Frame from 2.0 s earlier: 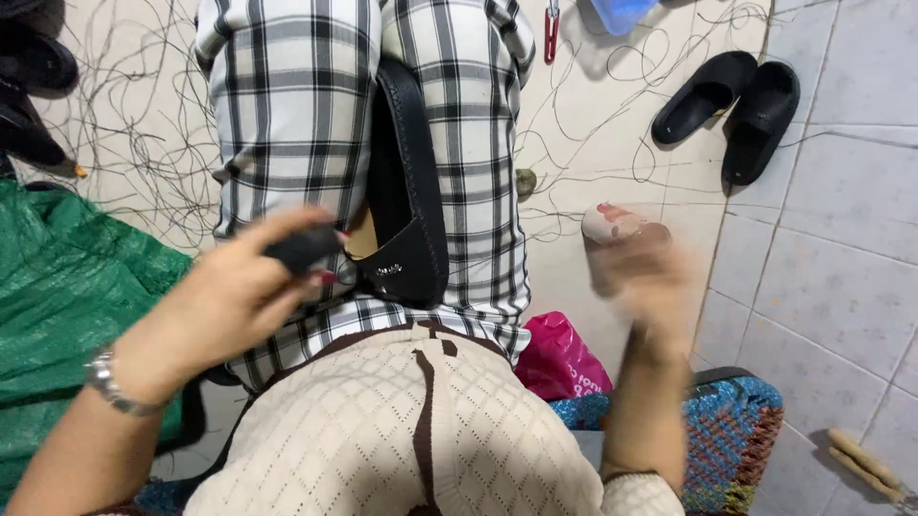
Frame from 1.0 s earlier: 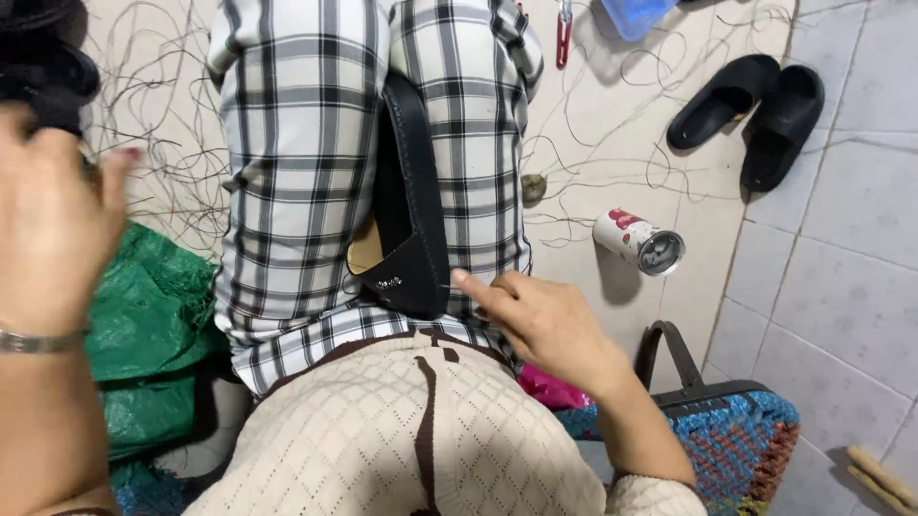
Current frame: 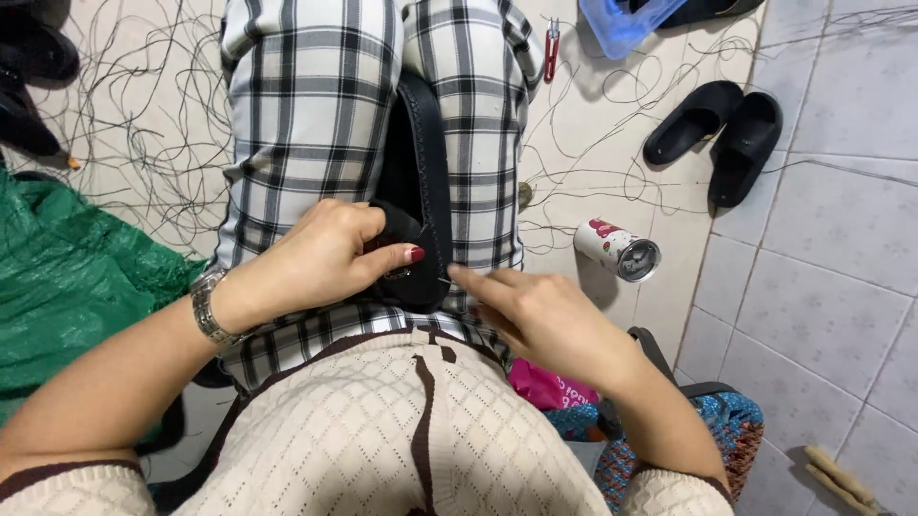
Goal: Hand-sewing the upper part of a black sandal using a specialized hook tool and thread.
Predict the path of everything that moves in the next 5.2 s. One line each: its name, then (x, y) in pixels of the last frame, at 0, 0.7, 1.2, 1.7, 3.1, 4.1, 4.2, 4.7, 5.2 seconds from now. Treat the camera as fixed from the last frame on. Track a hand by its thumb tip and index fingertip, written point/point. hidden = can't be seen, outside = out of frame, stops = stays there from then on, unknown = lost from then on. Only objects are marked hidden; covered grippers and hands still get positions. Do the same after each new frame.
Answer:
wooden-handled hook awl: (491, 291) (484, 300) hidden hidden (888, 387) (492, 281) (494, 281) (495, 287) (484, 280)
black sewing thread: hidden (379, 226) (388, 278) (390, 245) (287, 202) (293, 186) (330, 215) hidden hidden
left hand: (410, 253)/(362, 262) (354, 256)/(347, 259) (369, 299)/(384, 287) (384, 264)/(363, 265) (151, 164)/(128, 182) (230, 124)/(191, 154) (310, 172)/(263, 208) (425, 238)/(368, 247) (416, 240)/(373, 246)
right hand: (485, 305)/(453, 274) (489, 273)/(478, 255) (393, 289)/(399, 286) (467, 320)/(452, 282) (888, 307)/(904, 288) (482, 301)/(456, 263) (484, 298)/(453, 261) (508, 306)/(458, 259) (486, 302)/(457, 271)

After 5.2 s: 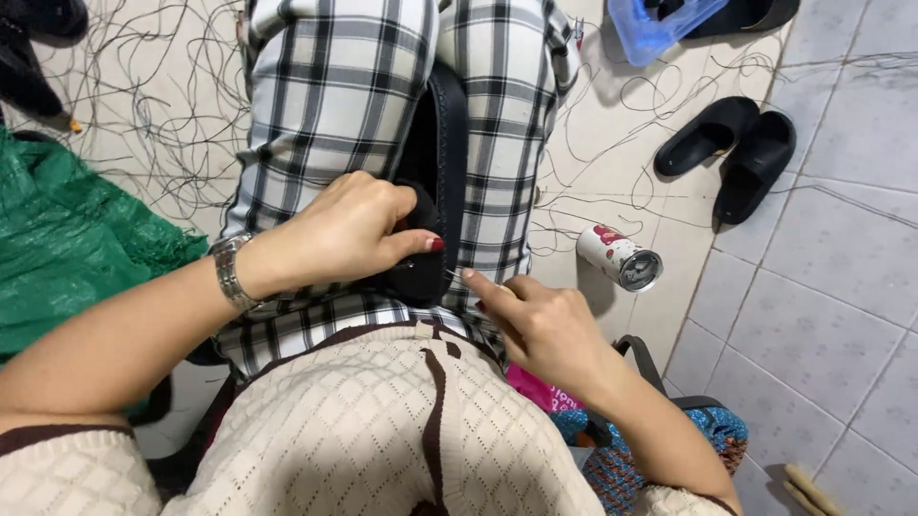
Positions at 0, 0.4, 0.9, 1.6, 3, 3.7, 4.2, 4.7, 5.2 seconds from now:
black sandal with tan insole: (435, 186) (433, 186) (526, 255) (429, 200) stops
wooden-handled hook awl: (495, 288) (474, 287) (488, 295) (514, 308) (518, 336) (801, 318) (516, 304) (518, 296) (508, 297)
black sewing thread: hidden hidden hidden (425, 247) (383, 230) (223, 174) (370, 243) (366, 258) (298, 195)
left hand: (431, 243)/(387, 245) (424, 236)/(380, 240) (423, 330)/(381, 329) (391, 275)/(416, 252) (350, 227)/(359, 213) (26, 139)/(27, 105) (335, 283)/(304, 296) (360, 296)/(304, 300) (203, 150)/(163, 127)
right hand: (495, 309)/(468, 277) (457, 294)/(447, 267) (564, 255)/(655, 208) (438, 181)/(446, 81) (485, 353)/(489, 357) (819, 267)/(824, 256) (521, 299)/(505, 280) (474, 281)/(476, 288) (493, 313)/(467, 276)

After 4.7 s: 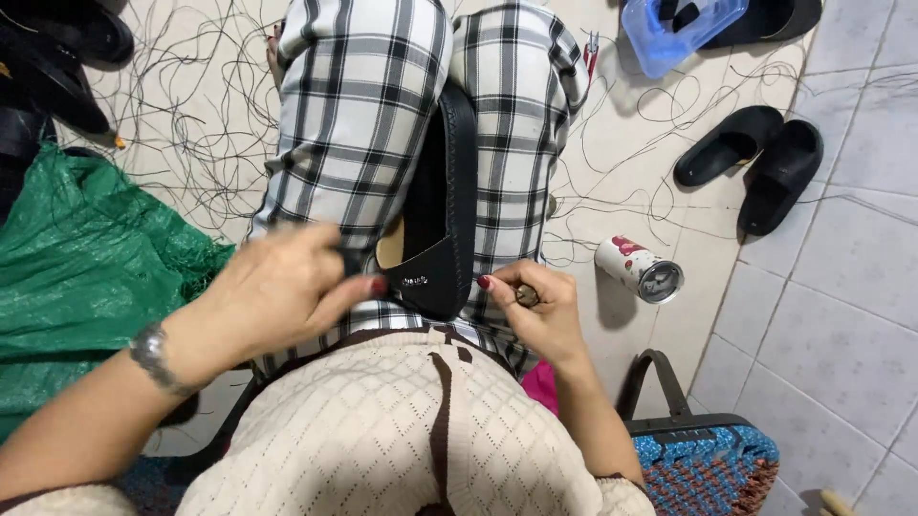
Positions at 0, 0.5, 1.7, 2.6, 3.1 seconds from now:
wooden-handled hook awl: (522, 295) (512, 296) (481, 306) hidden hidden
black sewing thread: (376, 258) (312, 198) hidden hidden (370, 219)
left hand: (369, 294)/(316, 297) (226, 155)/(191, 134) (369, 267)/(364, 268) (412, 267)/(371, 272) (339, 214)/(351, 190)
right hand: (481, 282)/(483, 288) (500, 313)/(474, 276) (466, 318)/(463, 272) (470, 329)/(467, 286) (496, 319)/(507, 280)

